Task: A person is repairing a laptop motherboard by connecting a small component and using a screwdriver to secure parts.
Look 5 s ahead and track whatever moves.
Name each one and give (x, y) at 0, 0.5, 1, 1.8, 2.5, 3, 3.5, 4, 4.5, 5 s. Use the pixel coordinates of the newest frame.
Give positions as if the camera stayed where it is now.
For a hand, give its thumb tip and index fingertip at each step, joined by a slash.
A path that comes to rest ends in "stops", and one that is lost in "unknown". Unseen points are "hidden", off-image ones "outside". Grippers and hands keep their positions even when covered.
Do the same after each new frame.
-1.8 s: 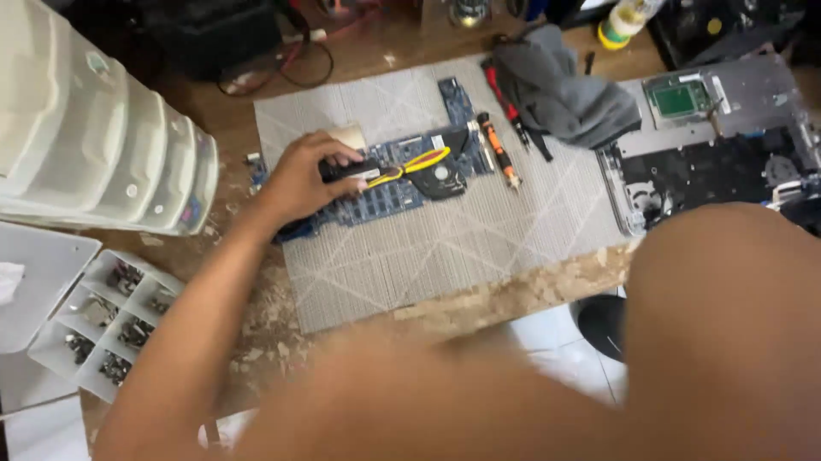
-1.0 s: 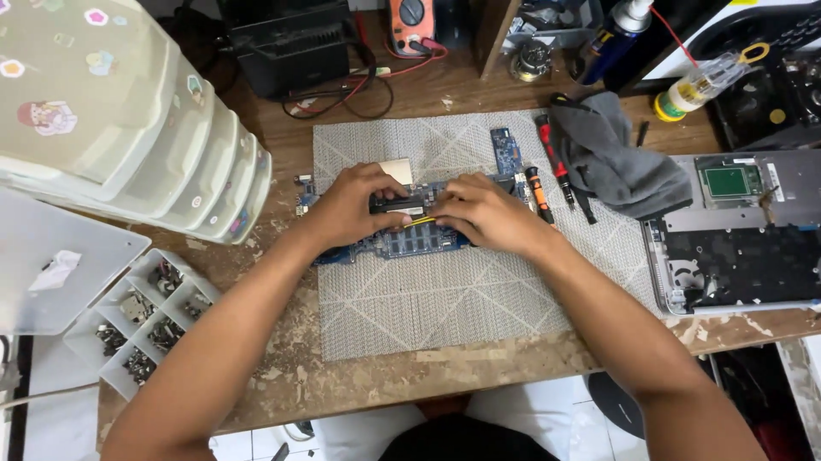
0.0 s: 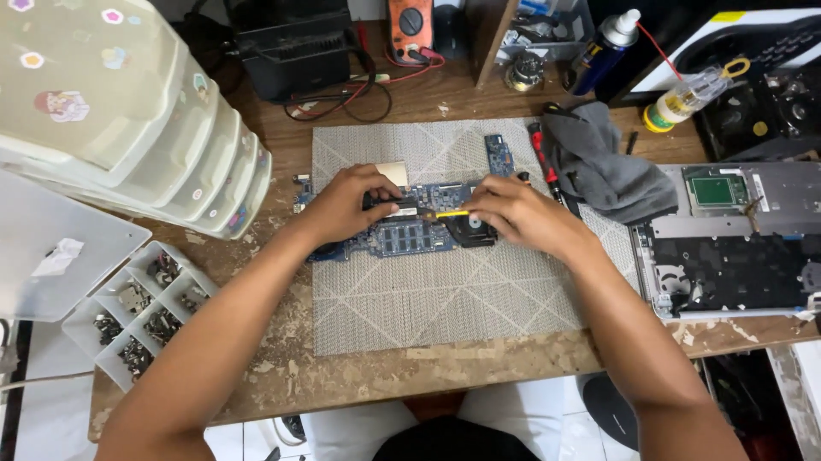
small yellow-handled brush: (467, 213) (468, 220) (435, 222) (457, 220) (466, 221) (460, 229) (427, 238) (422, 232) (420, 246) (418, 248)
right hand: (475, 218)/(468, 218) (472, 225)/(469, 226) (439, 227)/(438, 227) (464, 223)/(456, 225) (469, 228)/(475, 227) (463, 236)/(468, 236) (433, 242)/(440, 245) (422, 239)/(430, 242) (430, 250)/(436, 253) (424, 254)/(430, 255)

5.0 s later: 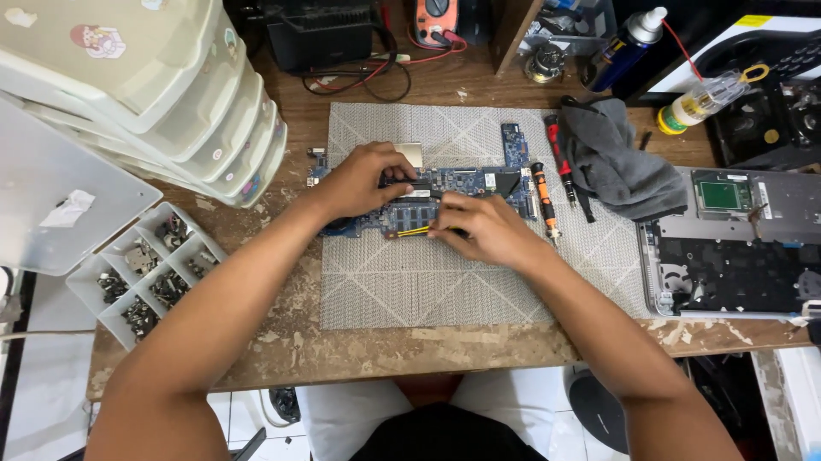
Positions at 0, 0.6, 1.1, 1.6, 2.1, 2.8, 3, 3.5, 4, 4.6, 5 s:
small yellow-handled brush: (431, 229) (462, 222) (442, 228) (447, 226) (446, 225) (439, 228) (457, 224) (451, 222) (445, 216) (451, 203) (479, 202)
left hand: (409, 192)/(412, 180) (409, 192)/(412, 181) (409, 192)/(412, 181) (410, 252)/(409, 253) (385, 448)/(396, 423) (384, 420)/(380, 418) (370, 442)/(348, 431) (363, 262)/(374, 248) (388, 239)/(401, 194) stops
right hand: (438, 233)/(444, 235) (467, 227)/(471, 228) (448, 231)/(452, 232) (452, 230)/(457, 231) (448, 229)/(453, 230) (441, 230)/(445, 233) (457, 225)/(464, 229) (451, 222)/(463, 224) (447, 216)/(460, 219) (449, 206)/(464, 209) (478, 207)/(491, 206)

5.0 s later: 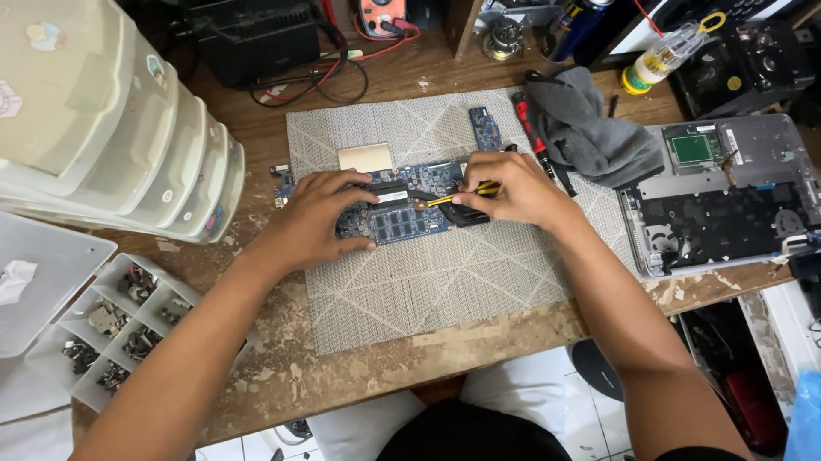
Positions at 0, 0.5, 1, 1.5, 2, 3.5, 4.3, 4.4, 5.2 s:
small yellow-handled brush: (458, 196) (463, 214) (435, 223) (446, 220) (463, 206) (454, 196) (465, 215) (457, 218) (426, 226)
right hand: (458, 201)/(471, 198) (464, 218)/(476, 215) (440, 226)/(452, 224) (450, 223)/(461, 223) (463, 210)/(473, 206) (451, 201)/(465, 200) (466, 220)/(477, 218) (460, 221)/(471, 220) (428, 230)/(437, 230)

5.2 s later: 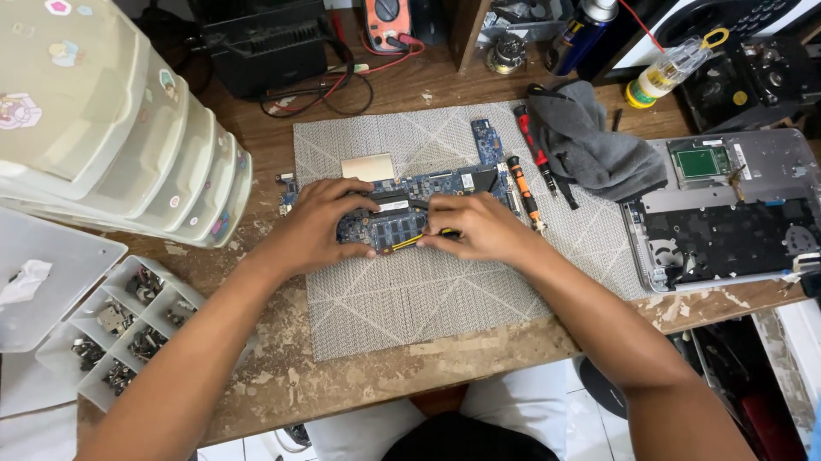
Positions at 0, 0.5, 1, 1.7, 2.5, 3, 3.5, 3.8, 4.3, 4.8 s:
small yellow-handled brush: (425, 237) (417, 238) (415, 225) (410, 292) (404, 220) (435, 214) (460, 220) (464, 229) (437, 224) (418, 222)
left hand: (370, 256)/(373, 211) (367, 260)/(373, 211) (368, 260)/(373, 212) (365, 259)/(371, 244) (365, 254)/(381, 207) (365, 256)/(381, 218) stops
right hand: (427, 240)/(436, 240) (419, 241)/(432, 241) (417, 230)/(418, 227) (391, 282)/(396, 280) (428, 220)/(404, 226) (457, 213)/(436, 221) (469, 222)/(457, 233) (471, 234)/(458, 245) (448, 224)/(436, 232) (428, 225)/(423, 230)

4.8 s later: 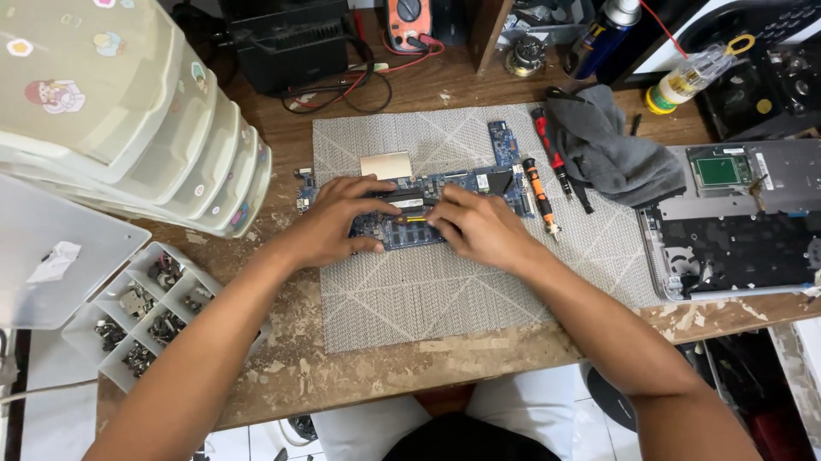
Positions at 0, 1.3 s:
small yellow-handled brush: (434, 219) (464, 229)
left hand: (381, 250)/(396, 215) (382, 249)/(401, 232)
right hand: (443, 222)/(438, 227) (474, 232)/(468, 238)

